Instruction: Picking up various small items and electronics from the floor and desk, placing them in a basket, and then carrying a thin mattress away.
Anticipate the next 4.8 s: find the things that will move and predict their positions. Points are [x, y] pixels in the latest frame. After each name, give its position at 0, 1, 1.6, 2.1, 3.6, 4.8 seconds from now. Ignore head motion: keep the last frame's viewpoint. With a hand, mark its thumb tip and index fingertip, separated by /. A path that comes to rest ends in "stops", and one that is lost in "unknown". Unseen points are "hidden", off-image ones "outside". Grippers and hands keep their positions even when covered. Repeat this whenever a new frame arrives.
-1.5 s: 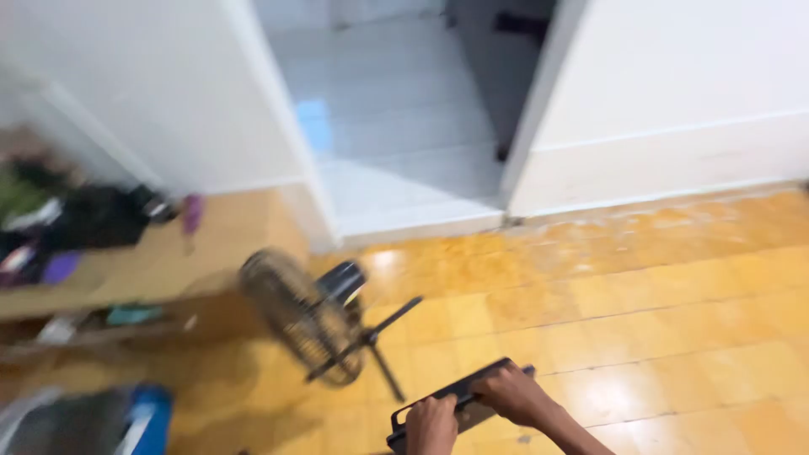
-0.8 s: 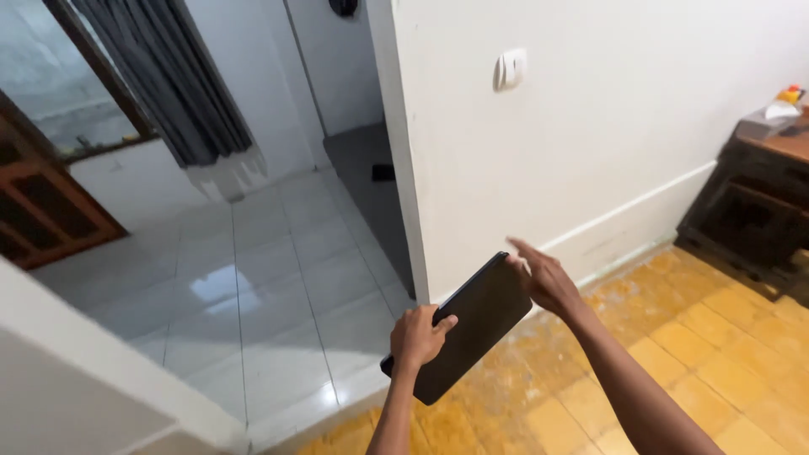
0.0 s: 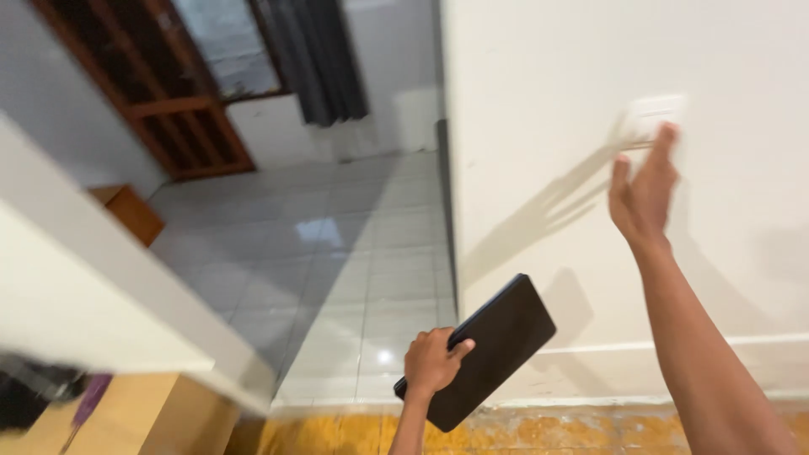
black laptop: [487, 350] outside outside [147, 359] [323, 236] [311, 206]
left hand: [477, 342]/[457, 352] outside outside [82, 454]/[57, 445] [193, 289]/[192, 287] [155, 303]/[153, 303]
right hand: [614, 158]/[662, 130] outside outside [191, 356]/[204, 340] [343, 241]/[353, 239] [270, 251]/[278, 239]

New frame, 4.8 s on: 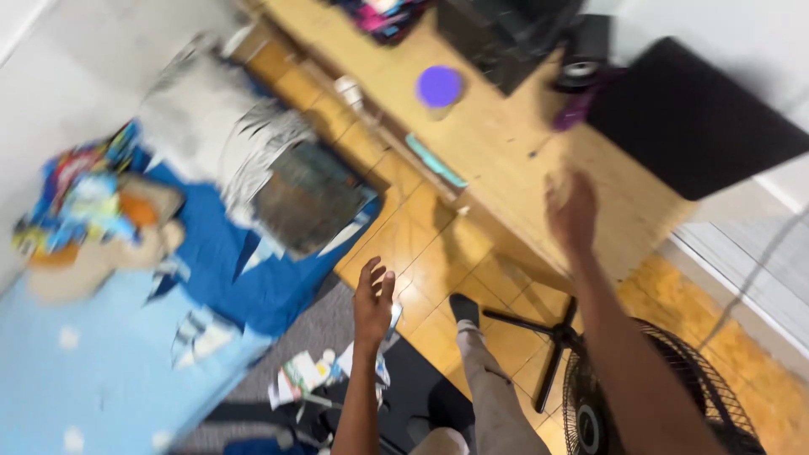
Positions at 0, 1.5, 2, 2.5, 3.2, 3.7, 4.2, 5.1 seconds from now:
black smartphone: [388, 331] [388, 331] [388, 331] [388, 331] [390, 302] [375, 297] [350, 146] [433, 172]
long white charging cable: [405, 219] [405, 219] [405, 219] [405, 219] [387, 245] [355, 234] [355, 152] [359, 151]
left hand: [390, 274]/[378, 258] outside [370, 383]/[355, 374] [409, 322]/[390, 306] [419, 325]/[401, 312] unknown
right hand: [554, 187]/[574, 165] [404, 428]/[397, 406] [432, 342]/[436, 339] [422, 301]/[425, 299] [420, 310]/[424, 304] [409, 299]/[409, 293] [397, 155]/[406, 142] [485, 193]/[486, 196]

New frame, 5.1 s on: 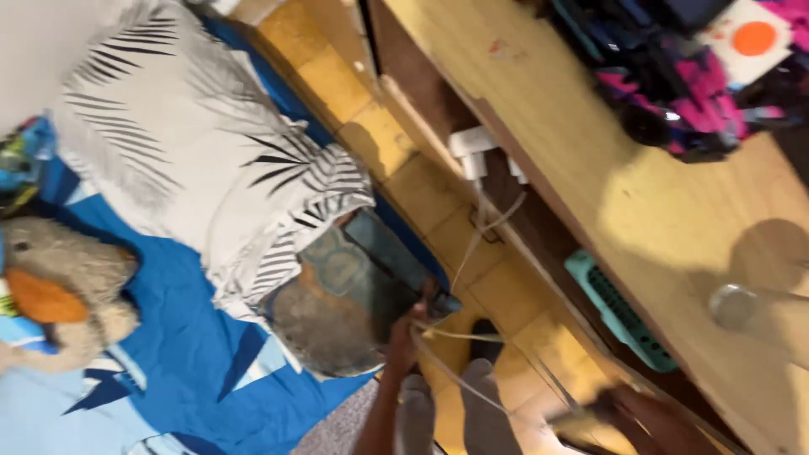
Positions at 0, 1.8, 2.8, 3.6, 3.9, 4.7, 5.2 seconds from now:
black smartphone: [584, 427] [557, 230] [593, 179] [524, 169] stops
long white charging cable: [436, 335] [504, 232] [528, 199] [480, 198] stops
left hand: [450, 325]/[456, 330] [502, 173]/[497, 176] [441, 314]/[439, 303] [433, 339]/[434, 327] [410, 391]/[412, 377] outside [341, 451]/[342, 436]
right hand: [611, 408]/[605, 404] [593, 225]/[593, 221] [628, 198]/[630, 186] [514, 301]/[525, 283] [468, 385]/[477, 358] outside/[461, 444] [494, 315]/[519, 288]

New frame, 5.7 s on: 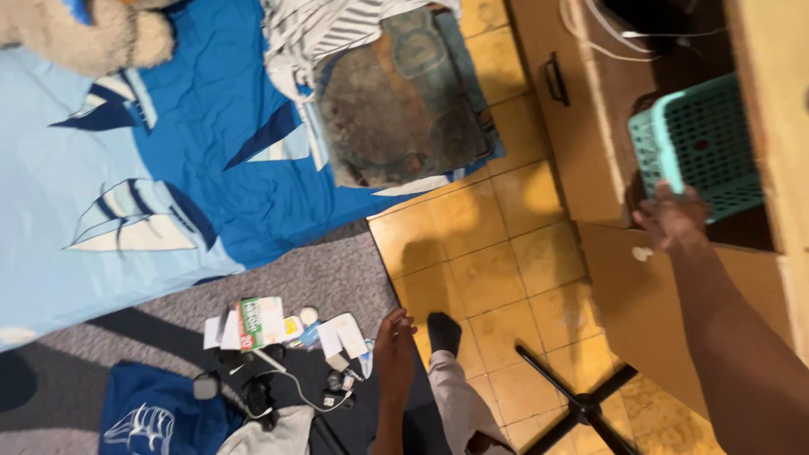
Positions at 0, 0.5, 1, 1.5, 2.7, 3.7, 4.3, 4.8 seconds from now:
turquoise plastic basket: [698, 149] [531, 202] [382, 347] [397, 311] [433, 323] stops
clear and blue plastic packet: [368, 359] [368, 359] [368, 359] [368, 359] [368, 359] [306, 358] [369, 324] [379, 326]
paper receipt: [350, 336] [350, 336] [350, 336] [350, 336] [350, 336] [350, 336] [320, 315] [340, 333]
left hand: [405, 323]/[405, 314] [375, 363]/[371, 348] [338, 448]/[333, 431] [352, 409]/[353, 401] [340, 410]/[348, 403] [332, 408]/[339, 400] [352, 314]/[331, 312] [352, 338]/[349, 338]
right hand: [657, 187]/[666, 180] [502, 286]/[508, 273] [396, 409]/[405, 393] [410, 371]/[415, 359] [361, 345]/[366, 333] [356, 347]/[352, 334] [396, 318]/[402, 314] [402, 323]/[412, 303]

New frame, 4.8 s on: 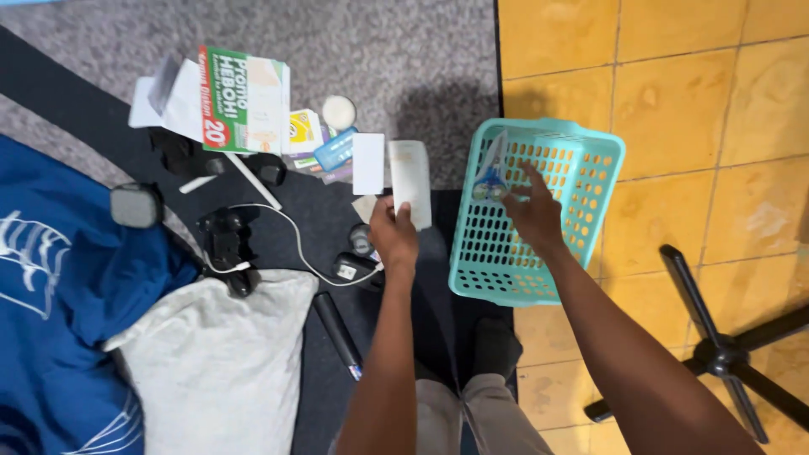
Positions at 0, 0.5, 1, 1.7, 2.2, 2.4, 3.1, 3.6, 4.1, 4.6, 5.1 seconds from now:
paper receipt: [411, 182] [473, 192] [550, 170] [530, 179] stops
white card with round logo: [368, 163] [368, 163] [368, 163] [440, 181] [512, 216] [536, 210] [559, 178] stops
small round black gadget: [362, 239] [362, 239] [362, 239] [362, 239] [362, 239] [362, 239] [356, 225] [374, 237] [523, 227] [486, 255] [486, 255]
black computer mouse: [355, 270] [355, 270] [355, 270] [355, 270] [355, 270] [355, 270] [355, 270] [355, 270] [355, 270] [373, 271] [382, 263]
short white USB cable: [295, 227] [295, 227] [295, 227] [295, 227] [295, 227] [295, 227] [295, 227] [295, 227] [295, 227] [295, 227] [301, 245]
left hand: [407, 204]/[400, 204] [466, 220]/[462, 212] [376, 186]/[356, 180] [427, 219]/[425, 221] [495, 267]/[486, 253] [498, 274]/[478, 256] [397, 243]/[365, 211] [392, 254]/[362, 231] [424, 247]/[407, 229] [377, 304]/[368, 254] [393, 291]/[377, 274]
right hand: [501, 195]/[521, 165] [520, 183]/[509, 180] [547, 189]/[553, 181] [487, 220]/[484, 192] [514, 237]/[509, 222] [536, 225]/[535, 214] [500, 255]/[506, 233] [500, 253]/[505, 233] [523, 224]/[526, 209] [497, 243]/[508, 228] [485, 247]/[489, 235]

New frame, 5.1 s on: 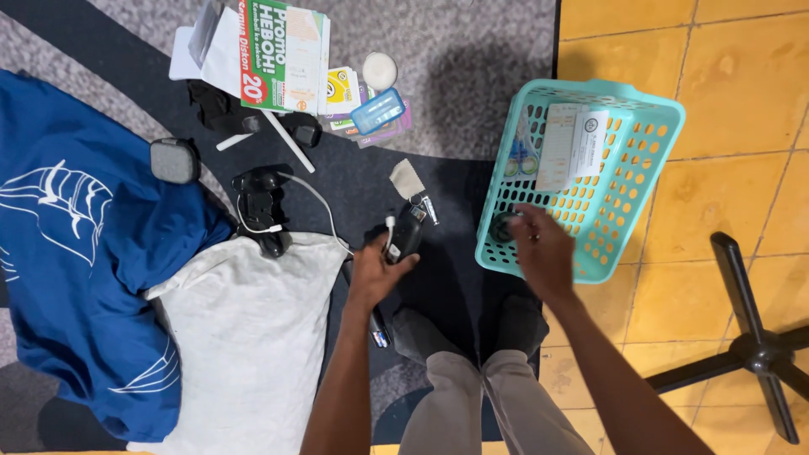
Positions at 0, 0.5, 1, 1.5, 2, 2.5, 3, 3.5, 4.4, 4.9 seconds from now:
black computer mouse: [403, 234] [469, 230] [539, 228] [558, 263] stops
short white USB cable: [326, 209] [374, 226] [372, 220] [399, 216] [554, 350] [626, 272] [621, 279] [628, 194] stops
black folded selfie stick: [378, 330] [378, 330] [378, 330] [378, 330] [378, 330] [378, 330] [378, 330] [378, 330] [696, 354] [738, 247]
left hand: [415, 260]/[399, 242] [482, 260]/[475, 243] [432, 240]/[440, 239] [536, 242]/[534, 226] [495, 239]/[512, 235] [571, 239]/[572, 241] [574, 273]/[577, 265] [409, 299]/[388, 302] [557, 278]/[552, 262] [460, 269]/[461, 267]
right hand: [512, 220]/[516, 210] [479, 239]/[476, 217] [538, 253]/[539, 207] [489, 259]/[484, 233] [606, 269]/[589, 259] [659, 270]/[636, 257] [667, 300]/[663, 280] [597, 286]/[596, 268] [544, 331]/[552, 280] [611, 268]/[641, 239]

